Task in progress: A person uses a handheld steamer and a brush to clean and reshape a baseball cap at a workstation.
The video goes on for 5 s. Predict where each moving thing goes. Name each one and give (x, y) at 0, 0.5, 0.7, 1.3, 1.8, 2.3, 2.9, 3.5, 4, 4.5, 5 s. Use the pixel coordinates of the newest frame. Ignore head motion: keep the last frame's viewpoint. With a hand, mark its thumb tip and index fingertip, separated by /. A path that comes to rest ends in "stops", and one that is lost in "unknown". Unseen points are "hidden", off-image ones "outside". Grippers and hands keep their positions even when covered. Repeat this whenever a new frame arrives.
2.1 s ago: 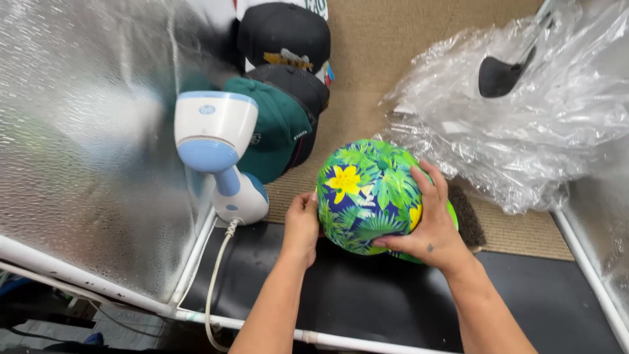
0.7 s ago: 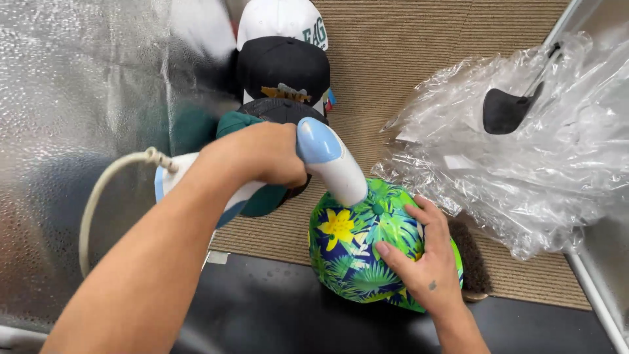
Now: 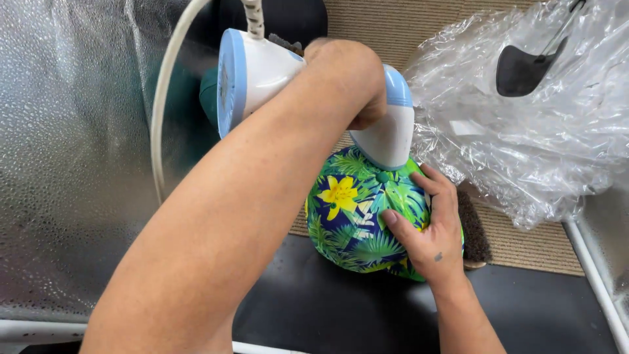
white and blue handheld steamer: (313, 96) (285, 99) (304, 95) (317, 94) (267, 107) (292, 98) (258, 181) (280, 203) (293, 201) (310, 205) (254, 193)
green tropical floral baseball cap: (375, 211) (379, 213) (378, 212) (377, 210) (378, 210) (377, 211) (386, 214) (393, 219) (396, 218) (394, 218) (388, 217)
left hand: (349, 125)/(357, 111) (313, 126)/(312, 119) (327, 118)/(329, 126) (338, 116)/(341, 124) (298, 134)/(294, 118) (319, 122)/(320, 116) (308, 187)/(316, 155) (345, 204)/(354, 190) (362, 219)/(364, 195) (363, 219)/(379, 195) (324, 203)/(318, 172)
right hand: (389, 215)/(416, 176) (393, 214)/(416, 175) (391, 214)/(416, 175) (392, 213)/(415, 174) (393, 213)/(416, 175) (393, 210)/(417, 174) (379, 153)/(401, 155) (380, 168)/(365, 163) (383, 170)/(368, 165) (376, 154)/(367, 149) (379, 150)/(370, 145)

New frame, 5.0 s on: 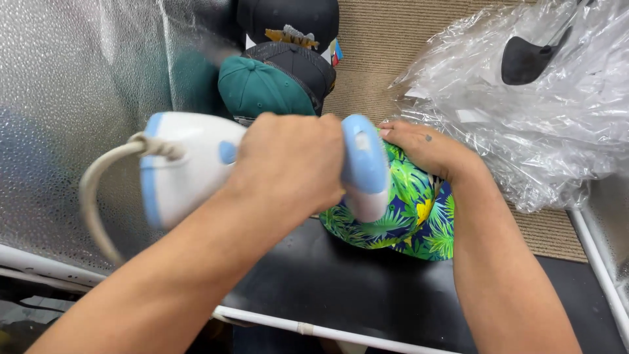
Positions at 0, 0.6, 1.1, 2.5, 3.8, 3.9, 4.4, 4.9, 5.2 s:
white and blue handheld steamer: (265, 165) (265, 116) (312, 85) (268, 246) (342, 304) (348, 310) (344, 302) (298, 270) (266, 226)
left hand: (329, 176)/(325, 147) (307, 119)/(302, 108) (337, 103)/(339, 103) (297, 219)/(291, 219) (342, 265)/(341, 279) (352, 272)/(349, 282) (337, 261)/(335, 277) (330, 259)/(285, 223) (314, 205)/(316, 196)
right hand: (383, 132)/(374, 130) (383, 115)/(376, 126) (409, 103)/(402, 113) (383, 127)/(381, 138) (383, 127)/(384, 138) (382, 129)/(385, 142) (382, 127)/(384, 144) (382, 127)/(384, 137) (382, 129)/(383, 137)

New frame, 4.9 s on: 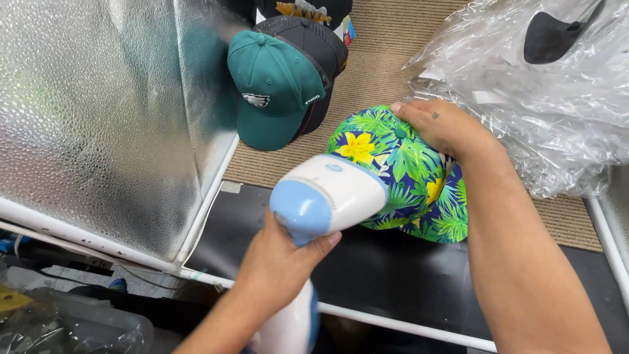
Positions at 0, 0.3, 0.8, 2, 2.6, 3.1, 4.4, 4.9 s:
white and blue handheld steamer: (303, 246) (272, 198) (279, 245) (263, 247) (290, 254) (290, 250) (279, 141) (299, 78)
left hand: (335, 235)/(291, 201) (320, 180)/(323, 170) (326, 246)/(337, 202) (291, 247)/(307, 217) (322, 254)/(331, 225) (321, 257)/(330, 218) (338, 143)/(337, 112) (324, 88)/(329, 78)
right hand: (393, 104)/(394, 116) (393, 106)/(394, 116) (393, 104)/(396, 110) (393, 105)/(397, 113) (394, 106)/(396, 117) (393, 106)/(395, 113) (393, 107)/(393, 126) (401, 92)/(395, 118)

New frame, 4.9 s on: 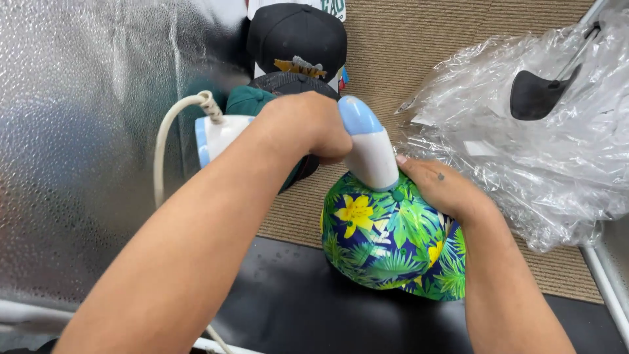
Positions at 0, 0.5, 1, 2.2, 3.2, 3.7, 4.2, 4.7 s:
white and blue handheld steamer: (297, 143) (297, 143) (255, 195) (259, 265) (257, 222) (276, 178) (300, 135) (298, 126)
left hand: (322, 154)/(325, 140) (322, 150)/(320, 130) (286, 191)/(276, 163) (295, 238)/(286, 230) (297, 213)/(280, 189) (320, 180)/(323, 156) (331, 154)/(328, 119) (329, 149)/(329, 123)
right hand: (396, 153)/(390, 173) (399, 158)/(390, 171) (394, 161)/(393, 167) (401, 159)/(395, 171) (403, 157)/(391, 177) (395, 162)/(389, 164) (403, 157)/(392, 173) (423, 134)/(403, 147)

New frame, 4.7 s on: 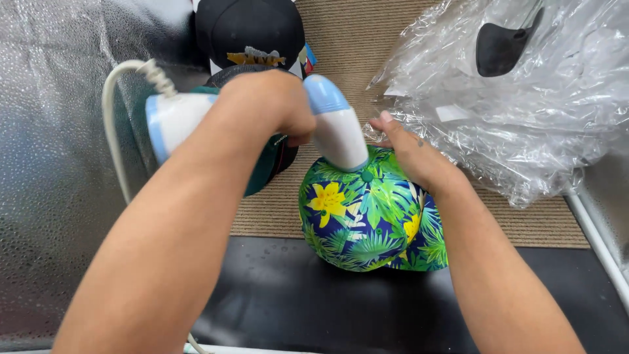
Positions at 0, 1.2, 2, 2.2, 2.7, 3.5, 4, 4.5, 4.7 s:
white and blue handheld steamer: (255, 123) (294, 246) (275, 207) (270, 229) (286, 252) (238, 260) (258, 253) (303, 259) (297, 276)
left hand: (290, 142)/(289, 114) (360, 222)/(358, 204) (300, 188)/(296, 171) (292, 216)/(287, 197) (303, 233)/(298, 211) (278, 251)/(263, 223) (312, 224)/(321, 212) (323, 255)/(308, 227) (319, 274)/(284, 249)
right hand: (382, 112)/(370, 127) (373, 134)/(393, 161) (397, 276)/(421, 240) (398, 260)/(427, 220) (408, 163)/(389, 162) (350, 142)/(350, 147) (357, 142)/(356, 154) stops

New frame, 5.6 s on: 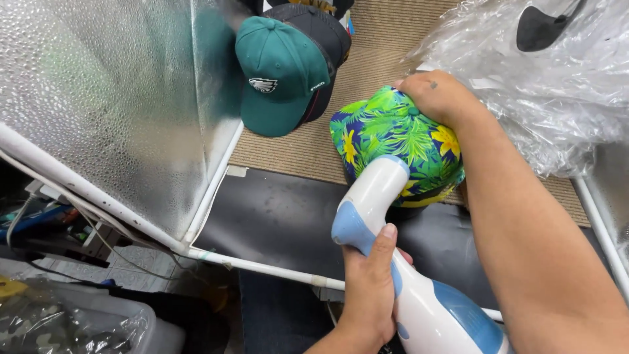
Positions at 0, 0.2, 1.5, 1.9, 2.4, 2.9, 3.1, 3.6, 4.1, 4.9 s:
white and blue handheld steamer: (401, 267) (373, 239) (348, 239) (349, 237) (331, 212) (337, 226) (370, 262) (344, 229) (305, 213) (308, 209)
left hand: (387, 230)/(379, 235) (354, 196)/(354, 209) (347, 197)/(346, 214) (342, 195)/(353, 229) (329, 166)/(333, 190) (333, 181)/(337, 205) (362, 226)/(365, 241) (369, 223)/(325, 187) (321, 213)/(353, 189) (323, 210)/(356, 189)

